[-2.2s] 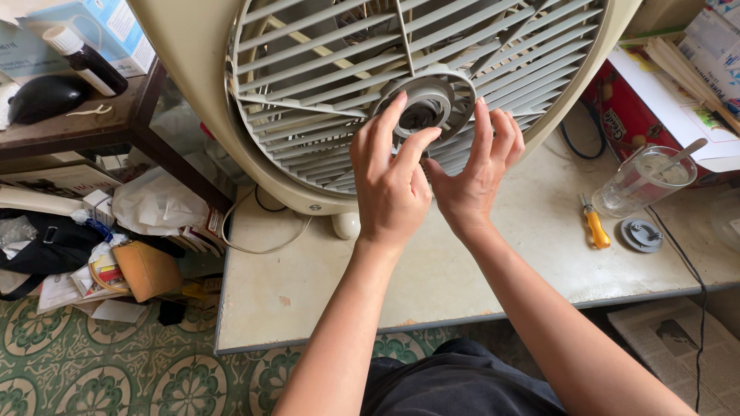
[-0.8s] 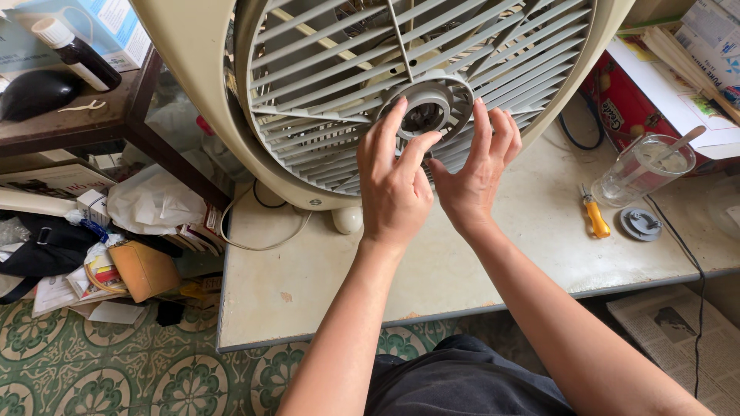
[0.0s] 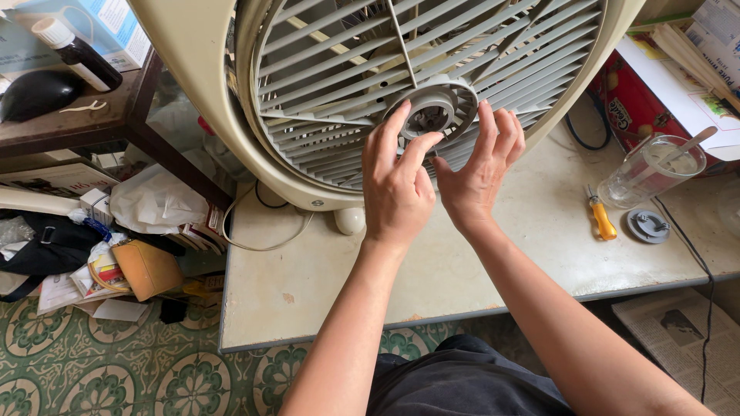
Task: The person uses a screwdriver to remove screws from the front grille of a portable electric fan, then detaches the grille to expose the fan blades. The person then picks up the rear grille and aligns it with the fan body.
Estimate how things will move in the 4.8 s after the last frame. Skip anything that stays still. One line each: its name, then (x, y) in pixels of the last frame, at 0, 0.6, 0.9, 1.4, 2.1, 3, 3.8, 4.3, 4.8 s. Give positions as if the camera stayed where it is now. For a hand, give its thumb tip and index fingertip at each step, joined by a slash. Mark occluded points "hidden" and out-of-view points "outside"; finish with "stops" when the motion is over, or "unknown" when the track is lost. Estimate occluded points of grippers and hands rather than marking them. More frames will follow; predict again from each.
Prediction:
left hand: (415, 160)/(436, 133) (415, 161)/(434, 134) (414, 161)/(431, 136) (415, 162)/(421, 121) (411, 164)/(419, 133) (396, 201)/(408, 187) (385, 222)/(399, 199) (384, 224)/(393, 201) (381, 227)/(380, 199)
right hand: (437, 161)/(483, 105) (437, 163)/(481, 105) (437, 166)/(481, 106) (430, 168)/(494, 107) (415, 141)/(444, 89) (414, 158)/(444, 87) (414, 158)/(443, 92) (410, 157)/(454, 86) (412, 158)/(454, 84)

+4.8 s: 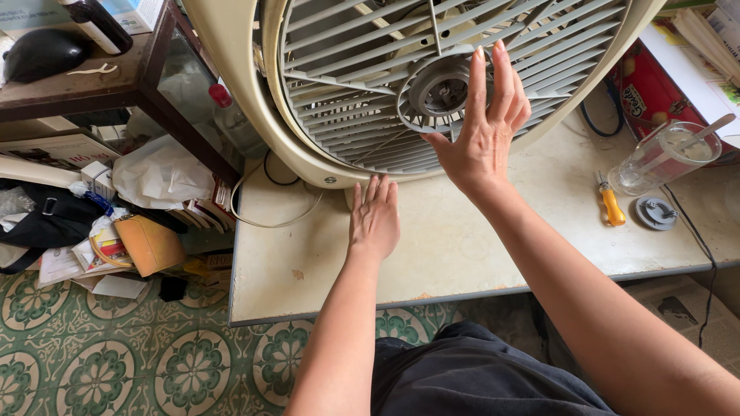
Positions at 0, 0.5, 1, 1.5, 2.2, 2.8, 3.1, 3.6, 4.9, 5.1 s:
left hand: (390, 210)/(390, 182) (395, 208)/(396, 177) (401, 214)/(397, 174) stops
right hand: (427, 138)/(480, 59) (426, 135)/(478, 54) (421, 133)/(482, 56) (421, 133)/(486, 59) (414, 135)/(494, 62) (422, 140)/(492, 71) (432, 140)/(497, 74) (427, 129)/(493, 48) (426, 118)/(484, 36) (430, 116)/(475, 36)

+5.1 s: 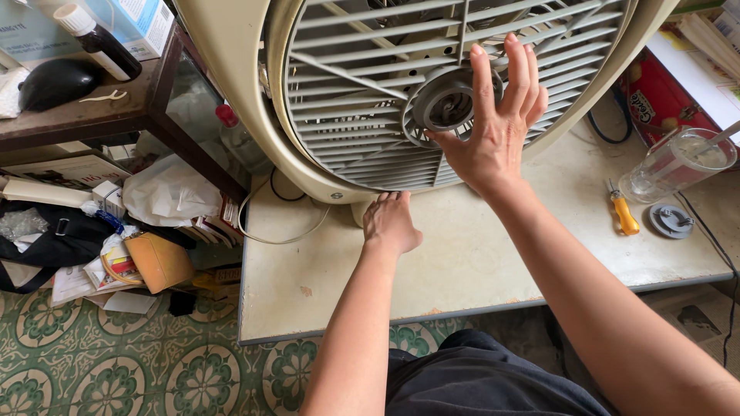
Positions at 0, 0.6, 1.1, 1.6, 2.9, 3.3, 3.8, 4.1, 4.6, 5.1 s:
round gray slatted fan grille: (451, 106) (449, 107) (448, 109) (450, 107) (447, 115) (451, 113) (452, 111) (453, 113) (454, 121) (473, 141)
left hand: (411, 231)/(405, 197) (408, 230)/(404, 197) (408, 228)/(403, 198) (411, 229)/(403, 196) (407, 226)/(402, 188) (417, 209)/(404, 187) (404, 183)/(400, 184) (407, 178)/(406, 174) (393, 170)/(397, 176) (388, 168)/(397, 157)
right hand: (434, 134)/(476, 56) (446, 136)/(451, 61) (446, 136)/(451, 70) (441, 134)/(474, 59) (437, 150)/(502, 82) (459, 165)/(522, 121) (470, 173)/(480, 174) (465, 176)/(477, 169) (465, 171)/(467, 167) (481, 168)/(504, 137)

